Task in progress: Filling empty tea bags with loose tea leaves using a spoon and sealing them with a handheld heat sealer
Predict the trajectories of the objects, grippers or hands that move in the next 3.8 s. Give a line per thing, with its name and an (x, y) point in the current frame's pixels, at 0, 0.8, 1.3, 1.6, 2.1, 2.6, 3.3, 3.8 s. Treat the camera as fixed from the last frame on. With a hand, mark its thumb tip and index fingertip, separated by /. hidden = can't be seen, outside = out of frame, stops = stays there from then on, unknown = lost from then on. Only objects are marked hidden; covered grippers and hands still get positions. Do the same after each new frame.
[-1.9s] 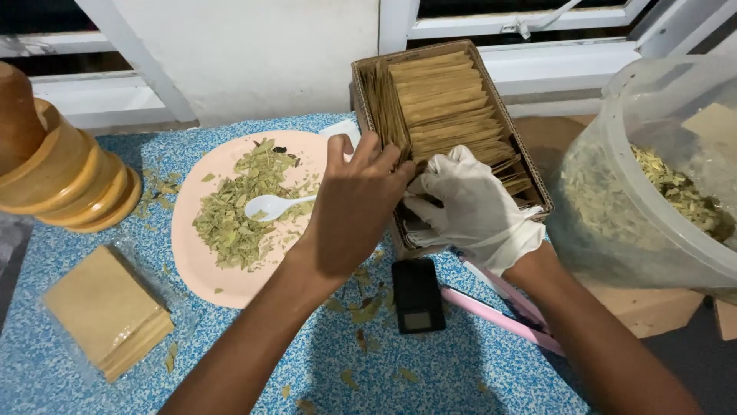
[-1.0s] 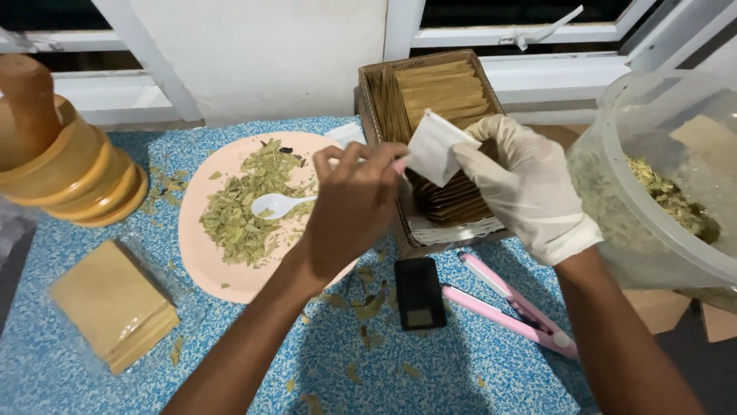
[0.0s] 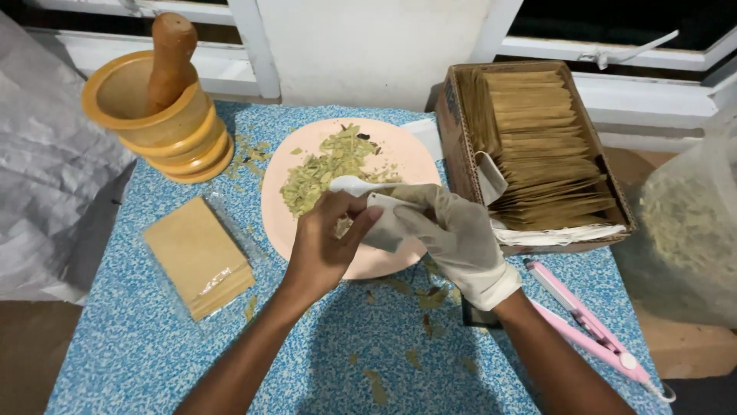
white tea bag: (388, 222) (394, 227) (395, 236) (395, 241) (392, 244) (413, 238) (410, 239) (413, 245)
left hand: (379, 212)/(368, 219) (384, 209)/(384, 217) (392, 219)/(391, 213) (397, 226)/(394, 219) (397, 228)/(395, 220) (388, 222)/(390, 216) (373, 213)/(376, 187) (403, 238)/(397, 222)
right hand: (396, 206)/(391, 199) (409, 231)/(407, 217) (407, 233)/(409, 223) (401, 235)/(399, 225) (398, 240)/(393, 227) (431, 231)/(420, 210) (419, 232)/(406, 230) (409, 237)/(410, 216)

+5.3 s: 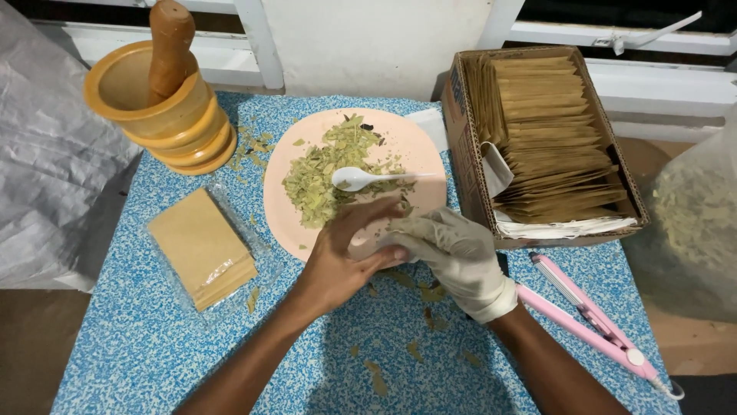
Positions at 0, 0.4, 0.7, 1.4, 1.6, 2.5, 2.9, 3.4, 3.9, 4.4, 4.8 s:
left hand: (407, 250)/(397, 198) (390, 239)/(392, 226) (394, 235)/(393, 237) (394, 233)/(392, 233) (389, 233)/(389, 236) (386, 230)/(385, 230) (394, 234)/(394, 229) (393, 233)/(392, 234) (385, 225)/(385, 228) (385, 224)/(382, 230) (383, 223)/(380, 225)
right hand: (385, 243)/(390, 231) (398, 241)/(399, 229) (399, 238)/(398, 225) (401, 238)/(403, 215) (388, 240)/(391, 221) (406, 230)/(409, 214) (400, 245)/(393, 218) (400, 240)/(402, 213) (397, 236)/(406, 212) (402, 241)/(405, 222) (413, 231)/(412, 221)

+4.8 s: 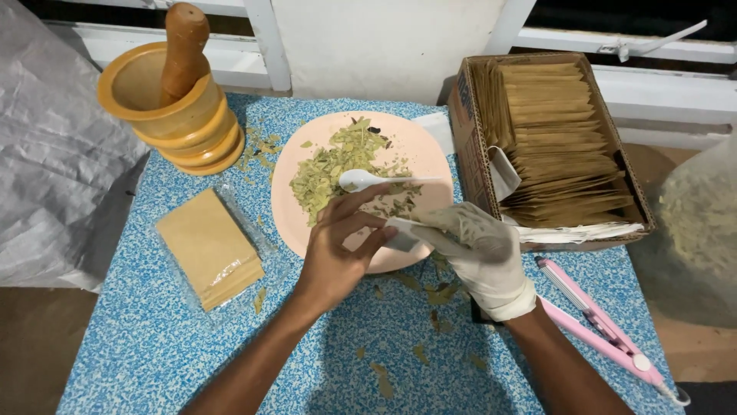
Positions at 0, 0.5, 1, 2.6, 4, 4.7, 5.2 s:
white tea bag: (403, 235) (406, 229) (404, 228) (398, 238) (400, 250) (394, 266) (394, 264)
pink handheld heat sealer: (590, 324) (581, 323) (575, 322) (417, 241) (426, 252) stops
left hand: (390, 226)/(387, 228) (387, 227)/(386, 222) (388, 229)/(387, 225) (373, 248)/(378, 241) (385, 261)/(390, 252) (387, 262)/(394, 248) (390, 262)/(395, 248)
right hand: (420, 235)/(419, 225) (517, 289)/(525, 242) (551, 328)/(575, 284) (402, 264)/(392, 225) (396, 272)/(441, 254) (403, 270)/(440, 250) (404, 264)/(440, 255)

